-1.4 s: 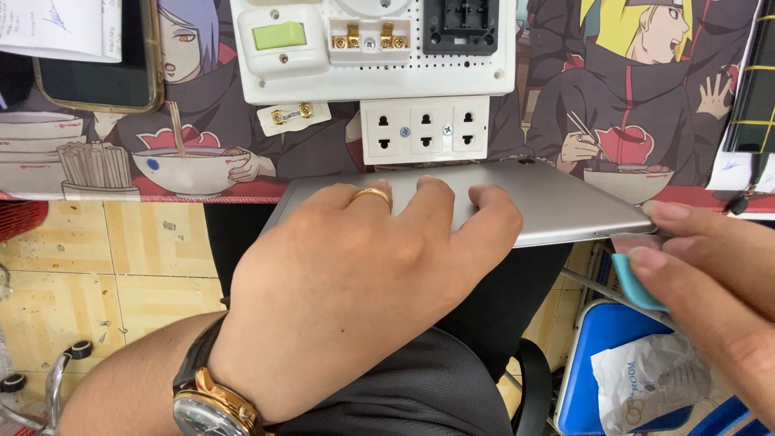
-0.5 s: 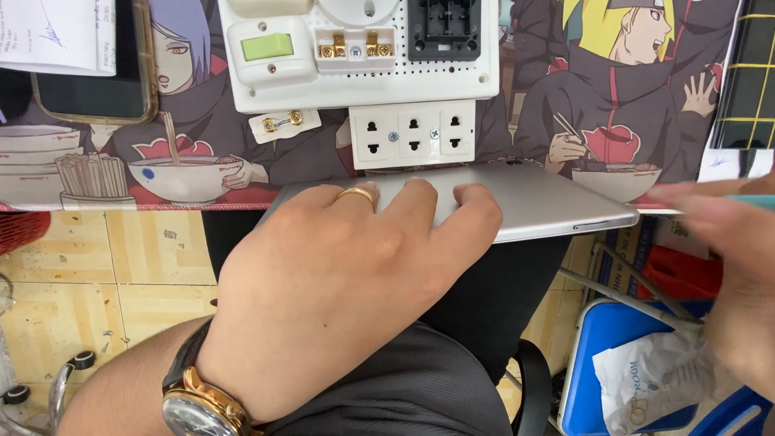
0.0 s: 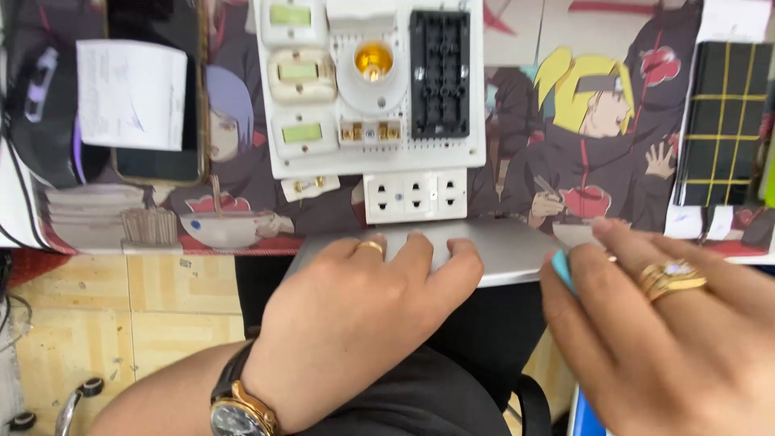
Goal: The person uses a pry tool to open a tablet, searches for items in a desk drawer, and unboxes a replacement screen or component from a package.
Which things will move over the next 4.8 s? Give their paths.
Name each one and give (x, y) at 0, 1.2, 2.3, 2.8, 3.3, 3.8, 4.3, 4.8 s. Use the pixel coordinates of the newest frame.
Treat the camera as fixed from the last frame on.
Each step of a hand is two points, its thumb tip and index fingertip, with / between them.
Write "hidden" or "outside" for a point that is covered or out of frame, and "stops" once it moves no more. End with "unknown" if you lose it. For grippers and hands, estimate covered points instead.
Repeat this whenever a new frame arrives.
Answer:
white tablet with silver back: (466, 248) (476, 210) (501, 226) (515, 228) (498, 238) (468, 257) (433, 275) (435, 251)
blue-handled pry tool: (564, 264) (590, 196) hidden hidden hidden outside (669, 66) outside
small SIM card tray: hidden (543, 227) (560, 229) (590, 216) (599, 104) outside outside outside
left hand: (399, 255)/(439, 259) (393, 255)/(420, 256) (395, 262)/(435, 259) (397, 260)/(435, 261) (396, 276)/(445, 267) (396, 275)/(452, 260) (484, 342)/(451, 278) (435, 278)/(455, 265)
right hand: (549, 280)/(557, 284) (557, 256)/(581, 236) (587, 242)/(573, 218) (607, 230)/(614, 180) unknown

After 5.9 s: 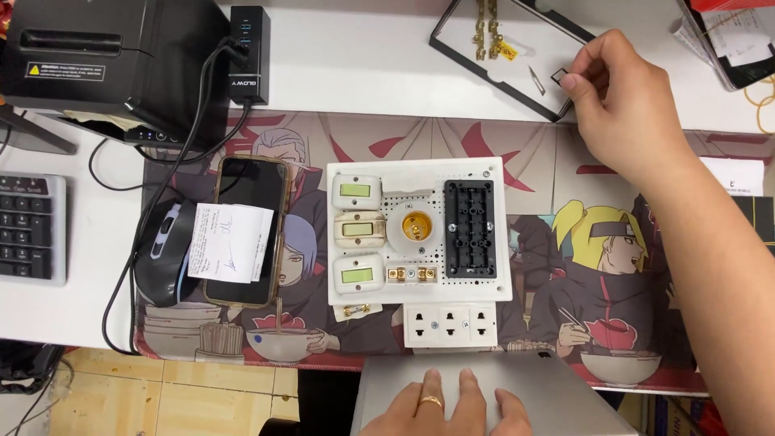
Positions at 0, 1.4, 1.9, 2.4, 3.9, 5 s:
white tablet with silver back: (484, 390) (595, 225) (601, 274) (601, 274) hidden hidden
small SIM card tray: (561, 76) (632, 107) hidden hidden hidden hidden
left hand: (510, 422)/(507, 405) (641, 276)/(576, 207) outside (129, 146)/(150, 137) outside outside
right hand: (575, 80)/(580, 79) outside unknown

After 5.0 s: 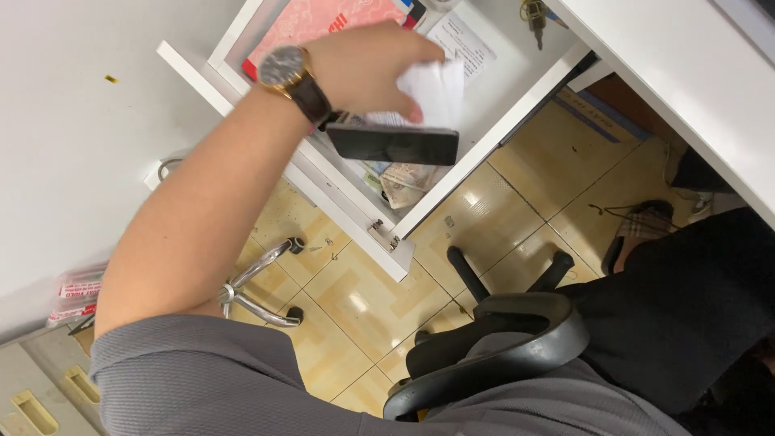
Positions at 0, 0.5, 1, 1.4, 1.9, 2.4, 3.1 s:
black smartphone: (392, 144) (412, 137) (412, 137) (412, 137) (412, 137) (412, 137) (425, 138)
bundle of receipts and cash: (424, 94) (370, 47) (372, 38) (331, 16) (340, 1) (382, 69) (385, 76)
blue banknote: hidden hidden (408, 48) (384, 54) outside (498, 97) (493, 93)
left hand: (419, 118)/(439, 63) (373, 46)/(385, 27) outside (292, 9)/outside outside (387, 45)/outside (402, 75)/(387, 24)

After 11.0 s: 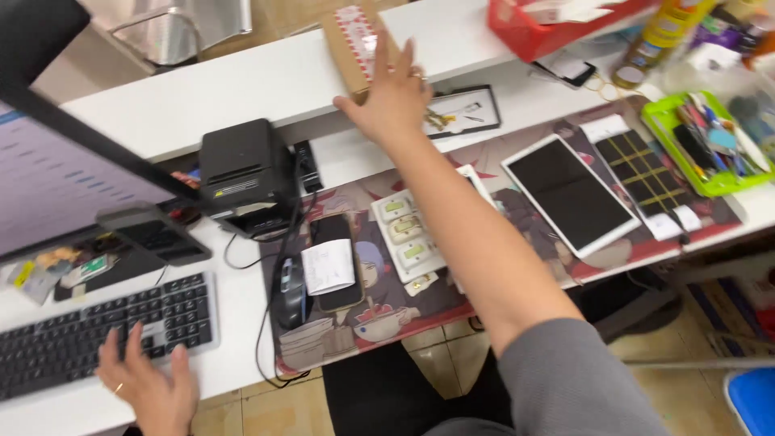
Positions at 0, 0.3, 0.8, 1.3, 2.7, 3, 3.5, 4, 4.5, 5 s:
blue-handled pry tool: (722, 139) (722, 139) (722, 139) (715, 126) hidden hidden (765, 179) stops
cardboard box with fragile tape: (361, 46) (336, 141) (334, 220) (333, 280) (426, 101) (425, 100) (426, 92) (427, 101) stops
left hand: (176, 350)/(135, 329) (251, 331)/(262, 280) unknown
right hand: (338, 100)/(386, 30) (382, 210)/(383, 109) (611, 171)/(605, 148) (725, 136)/(720, 130) (752, 188)/(738, 199) (756, 195)/(746, 204) (754, 182)/(750, 178) stops

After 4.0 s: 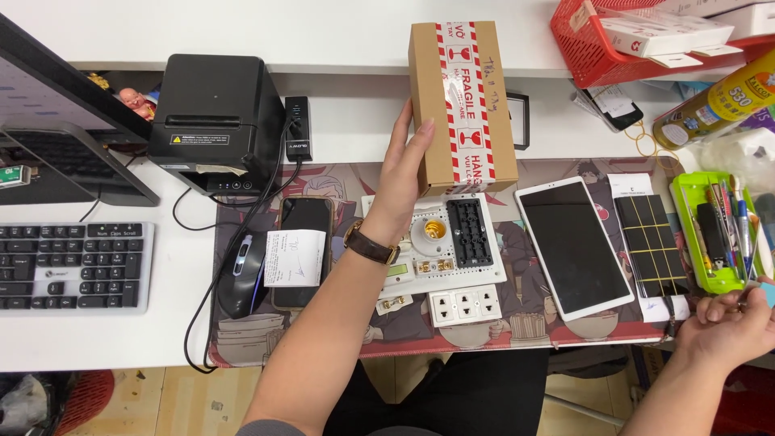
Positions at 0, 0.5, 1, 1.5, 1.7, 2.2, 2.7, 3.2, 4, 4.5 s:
blue-handled pry tool: (763, 294) (764, 293) (765, 291) (764, 293) (764, 293) (765, 293) (767, 343) (524, 368) (487, 344) (591, 362)
cardboard box with fragile tape: (463, 107) (465, 111) (465, 113) (465, 113) (464, 114) (464, 115) (483, 292) (468, 332) (464, 324) (471, 328)
left hand: (429, 125)/(413, 98) (429, 124)/(413, 101) (430, 124)/(414, 100) (428, 124)/(413, 101) (429, 125)/(412, 101) (433, 132)/(414, 102) (466, 355)/(440, 270) (445, 383)/(428, 308) (440, 377)/(426, 304) (436, 380)/(422, 305)
right hand: (752, 293)/(751, 287) (752, 292)/(752, 286) (752, 290)/(752, 284) (751, 290)/(753, 282) (752, 292)/(754, 284) (749, 291)/(752, 285) (741, 337)/(758, 313) (536, 364)/(525, 353) (541, 340)/(500, 330) (583, 371)/(575, 334)

